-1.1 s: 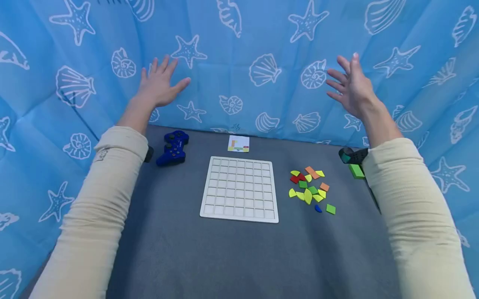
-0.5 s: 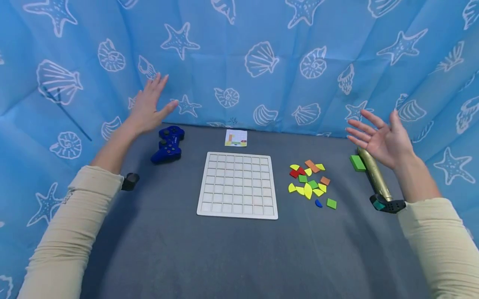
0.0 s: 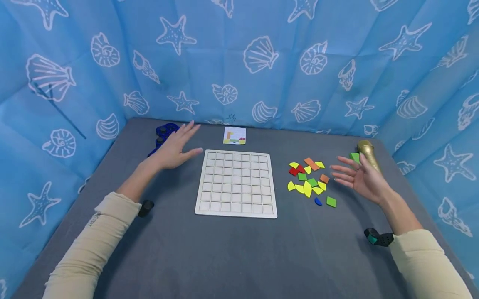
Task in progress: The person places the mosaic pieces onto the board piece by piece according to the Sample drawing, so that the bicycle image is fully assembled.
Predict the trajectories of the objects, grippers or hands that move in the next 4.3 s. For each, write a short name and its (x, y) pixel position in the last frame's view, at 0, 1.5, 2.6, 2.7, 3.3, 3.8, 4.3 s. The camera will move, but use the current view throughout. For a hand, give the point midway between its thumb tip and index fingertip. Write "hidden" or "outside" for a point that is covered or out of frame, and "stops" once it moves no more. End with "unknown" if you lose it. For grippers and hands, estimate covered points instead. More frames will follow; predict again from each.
yellow quarter-circle mosaic piece: (317, 190) (317, 190) (317, 187) (317, 187) (311, 182) (291, 177) (271, 175)
left hand: (205, 138) (220, 174) unknown
right hand: (353, 156) (318, 189) (317, 187) (317, 186) (312, 180) (296, 176) (276, 175)

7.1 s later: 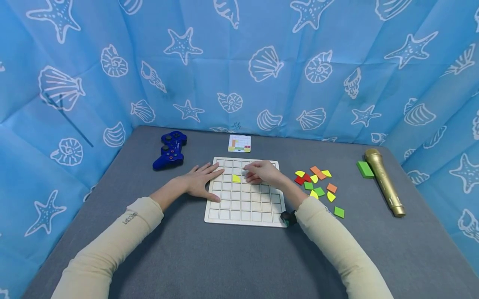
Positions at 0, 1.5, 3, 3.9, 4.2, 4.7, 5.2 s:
orange square mosaic piece: (332, 188) (332, 188) (334, 186) (309, 176) (296, 177) (270, 180) (250, 178)
right hand: (249, 168) (335, 165) (334, 183) (314, 174) (302, 176) (276, 178) (257, 176)

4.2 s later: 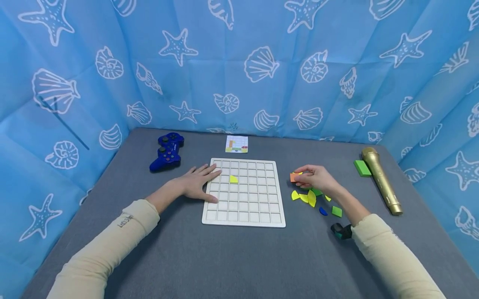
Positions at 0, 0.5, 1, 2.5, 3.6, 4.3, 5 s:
orange square mosaic piece: (293, 177) (267, 180) (248, 178) (228, 177) stops
right hand: (299, 176) (273, 178) (254, 176) (233, 174) (234, 170) (261, 165) (302, 159)

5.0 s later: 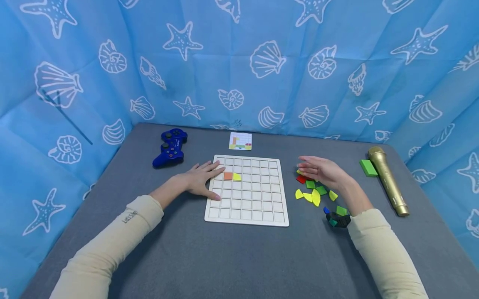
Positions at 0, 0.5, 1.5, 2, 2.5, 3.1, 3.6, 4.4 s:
orange square mosaic piece: (324, 174) (324, 174) (324, 174) (323, 174) (323, 174) (326, 171) (321, 168) (292, 174)
right hand: (307, 158) (331, 161) (332, 164) (328, 170) (325, 172) (327, 171) (324, 168) (298, 172)

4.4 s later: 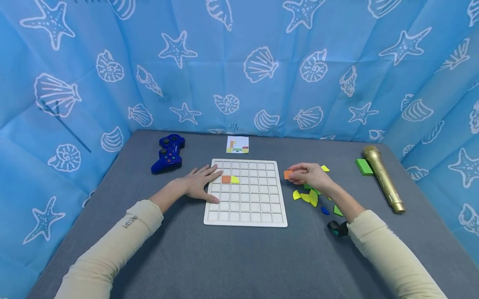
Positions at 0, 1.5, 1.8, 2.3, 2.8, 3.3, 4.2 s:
orange square mosaic piece: (288, 174) (234, 186) (231, 185) (228, 187) stops
right hand: (294, 173) (239, 184) (235, 184) (233, 185) (232, 184) (231, 182) (252, 171)

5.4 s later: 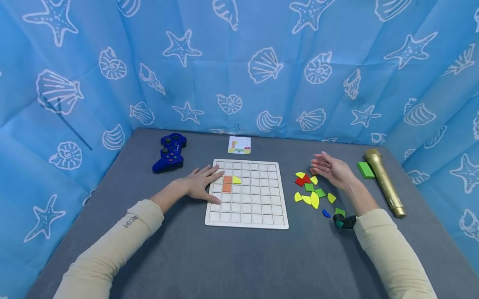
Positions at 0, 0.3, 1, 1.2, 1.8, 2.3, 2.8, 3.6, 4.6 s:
orange square mosaic piece: (315, 170) (315, 170) (315, 170) (314, 170) (315, 169) (318, 165) (304, 165) (277, 179) (242, 194)
right hand: (323, 154) (330, 157) (321, 164) (318, 166) (317, 168) (321, 163) (308, 163) (283, 178) (246, 193)

